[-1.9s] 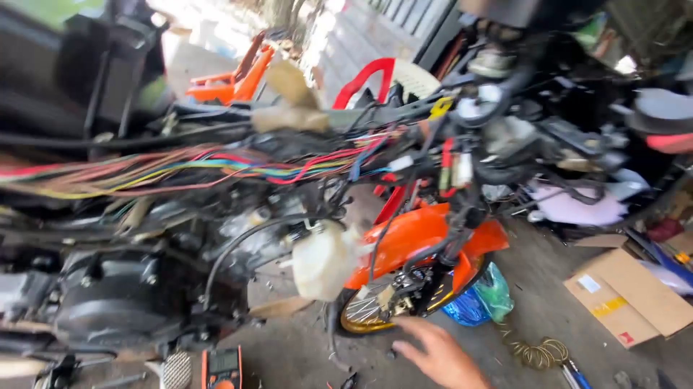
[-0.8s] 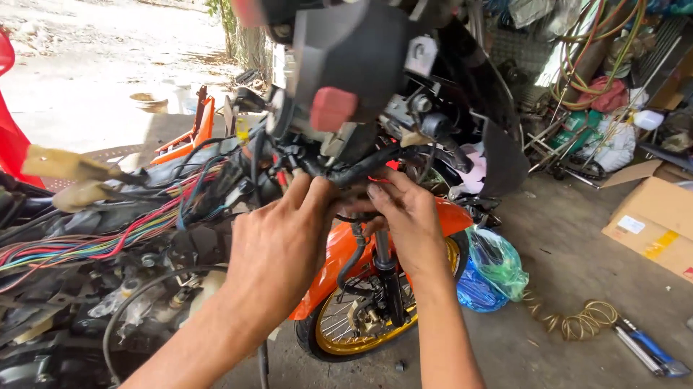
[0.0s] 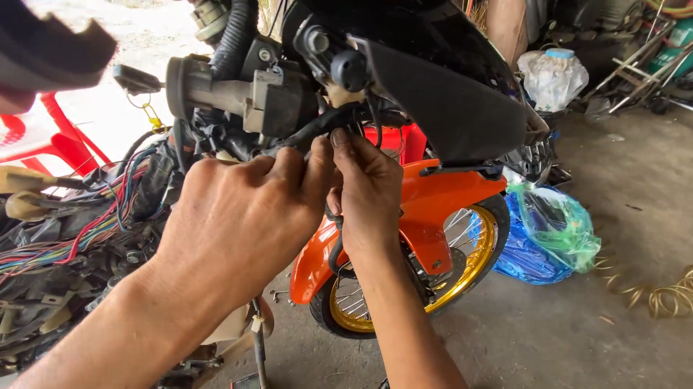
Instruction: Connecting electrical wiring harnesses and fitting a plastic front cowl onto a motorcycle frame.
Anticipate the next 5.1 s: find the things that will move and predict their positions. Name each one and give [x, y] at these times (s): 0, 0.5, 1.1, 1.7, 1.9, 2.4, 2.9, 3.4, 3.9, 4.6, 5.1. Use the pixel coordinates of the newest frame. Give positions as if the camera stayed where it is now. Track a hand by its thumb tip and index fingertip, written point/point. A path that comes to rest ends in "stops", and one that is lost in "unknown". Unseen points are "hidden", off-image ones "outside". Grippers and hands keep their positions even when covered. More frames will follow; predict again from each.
thin metal blade: hidden hidden hidden [312, 152] [319, 145] [330, 150] [339, 150] [335, 136] [254, 127] hidden hidden
black taped wiring harness: [314, 128] [321, 125] [322, 131] [317, 133] [322, 129] [327, 132] [330, 128] [331, 120] [310, 136] stops
left hand: [288, 177]/[313, 134] [300, 163]/[323, 132] [293, 177]/[324, 131] [233, 184]/[296, 130] [262, 167]/[304, 121] [325, 141]/[313, 128] [331, 128]/[329, 111] [334, 111]/[314, 121] [240, 138]/[225, 132] [244, 173]/[294, 142] [270, 171]/[315, 138]
right hand: [336, 134]/[326, 157] [335, 139]/[320, 149] [316, 156]/[314, 143] [402, 159]/[403, 153] [390, 157]/[385, 181] [400, 162]/[389, 162] [391, 144]/[391, 146] [399, 152]/[391, 156] [387, 137]/[402, 129] [342, 133]/[335, 149] [319, 147]/[313, 150]

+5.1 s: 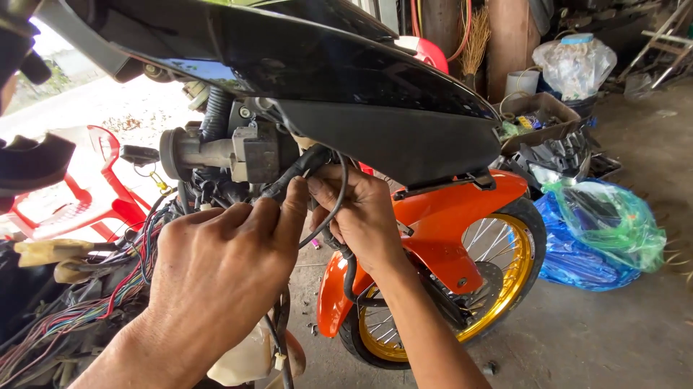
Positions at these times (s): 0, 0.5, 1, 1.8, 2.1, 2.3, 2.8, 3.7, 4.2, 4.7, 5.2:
thin metal blade: hidden [310, 195] [288, 223] [326, 188] [321, 197] [313, 206] [229, 244] hidden hidden [223, 162] [227, 164]
black taped wiring harness: [298, 171] [291, 184] [292, 186] [288, 196] [285, 199] [284, 201] [283, 196] [297, 177] [296, 178] [291, 179] [286, 186]
left hand: [260, 214]/[295, 178] [298, 226]/[306, 197] [281, 260]/[287, 224] [306, 220]/[318, 196] [307, 232]/[316, 201] [298, 247]/[307, 212] [213, 279]/[225, 251] [274, 205]/[266, 210] [266, 196]/[266, 208] [252, 187]/[252, 194] [264, 206]/[255, 199]
right hand: [308, 183]/[305, 187] [311, 180]/[312, 195] [314, 188]/[308, 184] [321, 190]/[321, 185] [319, 191]/[319, 199] [317, 196]/[316, 199] [306, 206]/[313, 183] [293, 203]/[296, 206] [293, 209]/[294, 215] [285, 214]/[287, 212] [292, 211]/[293, 209]

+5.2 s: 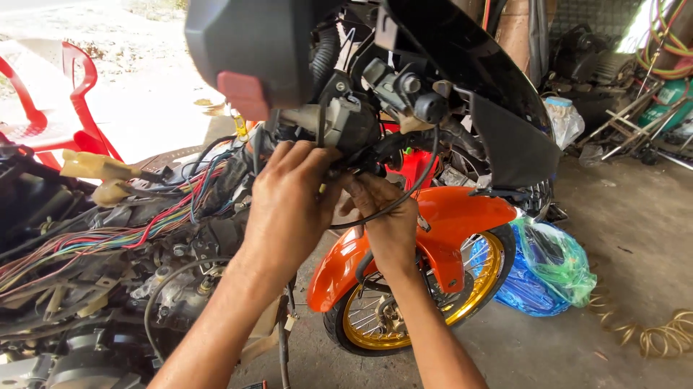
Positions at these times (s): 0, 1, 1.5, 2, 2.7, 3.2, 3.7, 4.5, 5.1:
thin metal blade: [322, 125] [295, 142] hidden hidden hidden hidden hidden hidden hidden
black taped wiring harness: [357, 160] [340, 165] [339, 165] [344, 167] [369, 158] [357, 160] [374, 166] [352, 168] [366, 161]
left hand: [344, 173]/[338, 164] [310, 170]/[306, 176] unknown
right hand: [350, 185]/[351, 183] [351, 266]/[353, 262] [375, 150]/[355, 144] [367, 157]/[360, 154] [385, 166]/[369, 146] [380, 179]/[366, 162] [381, 176]/[369, 165] [379, 149]/[359, 176] [374, 167]/[359, 194]

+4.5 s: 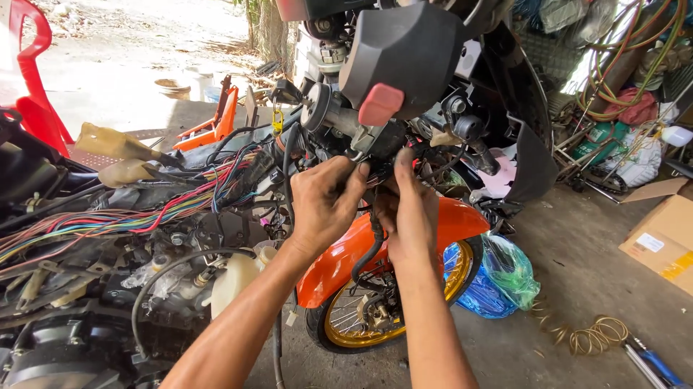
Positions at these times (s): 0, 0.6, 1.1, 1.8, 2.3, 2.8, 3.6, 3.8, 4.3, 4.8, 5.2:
black taped wiring harness: [381, 171] [391, 166] [390, 170] [389, 170] [386, 171] [395, 169] [368, 168] [369, 167] [378, 172] [397, 165] [413, 161]
left hand: [364, 167]/[354, 194] [405, 176]/[363, 181] [366, 168]/[363, 195] [359, 159]/[360, 165] [361, 175]/[360, 168] [367, 165]/[367, 166] [359, 169]/[354, 173] [361, 173]/[354, 176] [355, 168]/[354, 159] [375, 177]/[394, 160] [389, 177]/[395, 165]
right hand: [407, 156]/[381, 179] [395, 171]/[377, 195] [399, 168]/[389, 194] [406, 172]/[387, 192] [381, 170]/[370, 169] [402, 201]/[393, 195] [381, 167]/[380, 160] [385, 164]/[385, 157] [412, 162]/[409, 162] [405, 151]/[410, 141] [403, 189]/[387, 176]

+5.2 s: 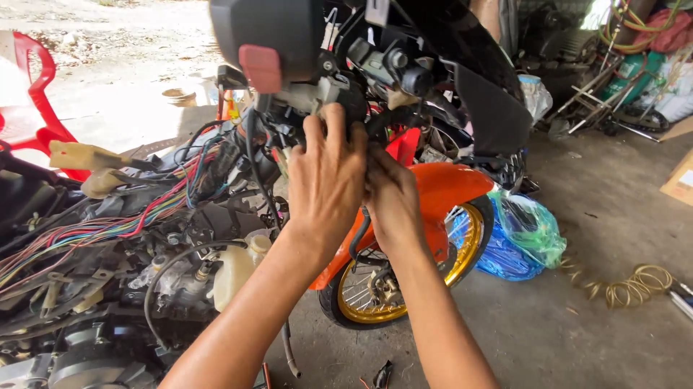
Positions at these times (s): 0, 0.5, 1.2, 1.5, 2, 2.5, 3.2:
black taped wiring harness: [374, 130] [386, 125] [372, 132] [371, 134] [358, 149] [357, 142] [366, 141]
left hand: [350, 149]/[355, 136] [357, 140]/[355, 139] [350, 161]/[355, 141] [343, 174]/[353, 146] [323, 176]/[339, 174] [328, 153]/[336, 134] [342, 142]/[324, 153]
right hand: [369, 160]/[352, 148] [355, 155]/[356, 150] [365, 148]/[360, 152] [359, 137]/[354, 148] [361, 142]/[359, 163] [353, 163]/[346, 150] [381, 221]/[370, 231]

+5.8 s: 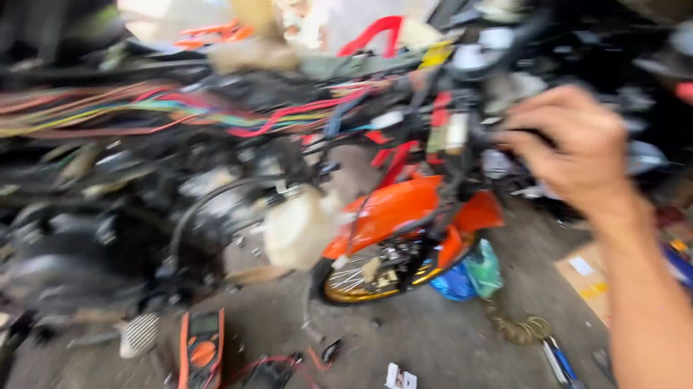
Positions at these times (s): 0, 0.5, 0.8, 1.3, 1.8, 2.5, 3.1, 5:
thin metal blade: hidden hidden hidden [527, 161] [506, 139] [504, 148] [516, 164] [465, 326]
black taped wiring harness: [493, 138] [553, 143] [559, 143] [563, 147] [561, 148] [552, 149] [550, 151] [537, 155]
right hand: [516, 130]/[518, 126] [559, 129]/[559, 134] [569, 123]/[563, 127] [575, 127]/[571, 129] [570, 130]/[570, 132] [558, 130]/[563, 133] [558, 129]/[561, 134] [542, 132]/[548, 133]

